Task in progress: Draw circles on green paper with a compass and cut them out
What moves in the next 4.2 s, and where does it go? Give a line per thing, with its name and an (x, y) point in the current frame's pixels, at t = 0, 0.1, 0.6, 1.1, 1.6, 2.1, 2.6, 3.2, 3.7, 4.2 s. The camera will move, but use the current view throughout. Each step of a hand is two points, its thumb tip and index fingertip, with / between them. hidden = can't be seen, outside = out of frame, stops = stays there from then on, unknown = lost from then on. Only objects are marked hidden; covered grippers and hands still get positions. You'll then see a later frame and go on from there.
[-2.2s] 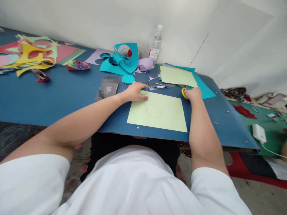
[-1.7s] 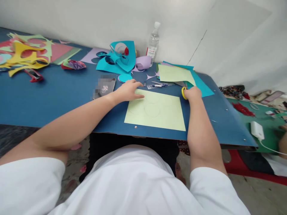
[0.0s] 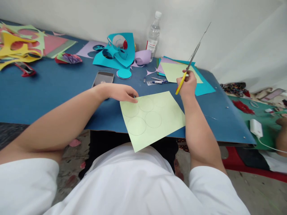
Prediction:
light green paper with drawn circles: (152, 118) (151, 118) (150, 122) (151, 42) (156, 70) (157, 76) (160, 71) (158, 52) outside outside
scissors with yellow and red handles: (185, 75) (185, 75) (185, 72) (191, 71) (186, 73) (190, 72) (192, 72) (195, 74) (172, 78) (156, 87)
left hand: (136, 104)/(134, 104) (135, 106)/(131, 104) (136, 109)/(131, 109) (131, 61)/(132, 62) (142, 80)/(146, 81) (148, 98)/(146, 92) (148, 94)/(144, 92) (146, 85)/(142, 85) (127, 53)/(128, 56) (116, 44)/(125, 53)
right hand: (178, 81)/(179, 72) (178, 81)/(178, 73) (177, 71)/(178, 72) (184, 66)/(182, 70) (172, 76)/(178, 71) (176, 76)/(180, 71) (177, 73)/(183, 71) (195, 64)/(183, 75) (169, 68)/(163, 78) (148, 87)/(148, 89)

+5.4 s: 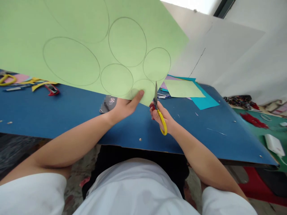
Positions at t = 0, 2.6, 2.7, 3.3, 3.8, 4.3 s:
right hand: (151, 110)/(146, 108) (154, 108)/(152, 110) stops

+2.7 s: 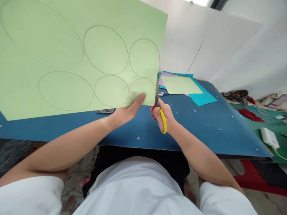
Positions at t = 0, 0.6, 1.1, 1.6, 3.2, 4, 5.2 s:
light green paper with drawn circles: hidden hidden (88, 51) (89, 49) hidden (99, 48) (100, 44)

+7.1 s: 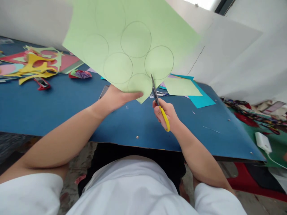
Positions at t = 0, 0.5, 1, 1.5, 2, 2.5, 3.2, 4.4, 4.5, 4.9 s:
light green paper with drawn circles: (123, 39) (120, 32) (124, 34) (119, 29) (122, 35) (121, 30) (133, 39) (132, 45) stops
left hand: (145, 95)/(140, 80) (148, 77)/(145, 74) (149, 82)/(140, 78) (147, 84)/(141, 81) (145, 82)/(142, 74) (144, 91)/(142, 75) (147, 96)/(146, 82) stops

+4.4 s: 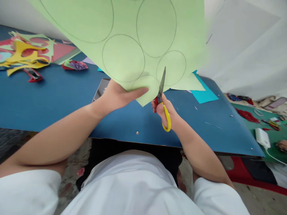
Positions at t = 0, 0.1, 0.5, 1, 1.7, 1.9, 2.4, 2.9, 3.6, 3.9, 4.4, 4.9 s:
light green paper with drawn circles: (130, 26) (130, 27) (132, 26) (135, 27) (136, 26) (136, 27) (137, 26) (138, 28) (140, 29) (141, 30) (141, 29) (143, 32)
left hand: (149, 91)/(148, 76) (149, 91)/(148, 76) (149, 91)/(147, 74) (147, 90)/(148, 71) (145, 87)/(146, 68) (145, 87)/(147, 68) (144, 88)/(146, 65) (143, 88)/(147, 66) (143, 88)/(147, 65) (142, 87)/(146, 66) (139, 88)/(144, 64) (140, 89)/(145, 66)
right hand: (156, 104)/(149, 102) (155, 103)/(150, 103) (155, 103)/(151, 103) (155, 104)/(151, 104) (156, 104)/(152, 104) (156, 104)/(152, 105) (155, 104)/(153, 105) (155, 104)/(154, 105) stops

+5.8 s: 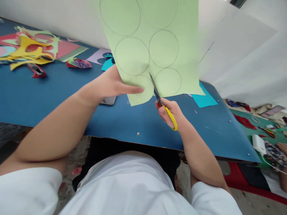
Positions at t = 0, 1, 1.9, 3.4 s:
light green paper with drawn circles: (151, 39) (147, 70) (140, 66) (153, 73)
left hand: (143, 92)/(148, 73) (141, 95)/(147, 79) (145, 82)/(144, 60) (144, 87)/(144, 53)
right hand: (155, 107)/(157, 110) (156, 110)/(157, 114) (155, 104)/(157, 112) (153, 104)/(150, 108)

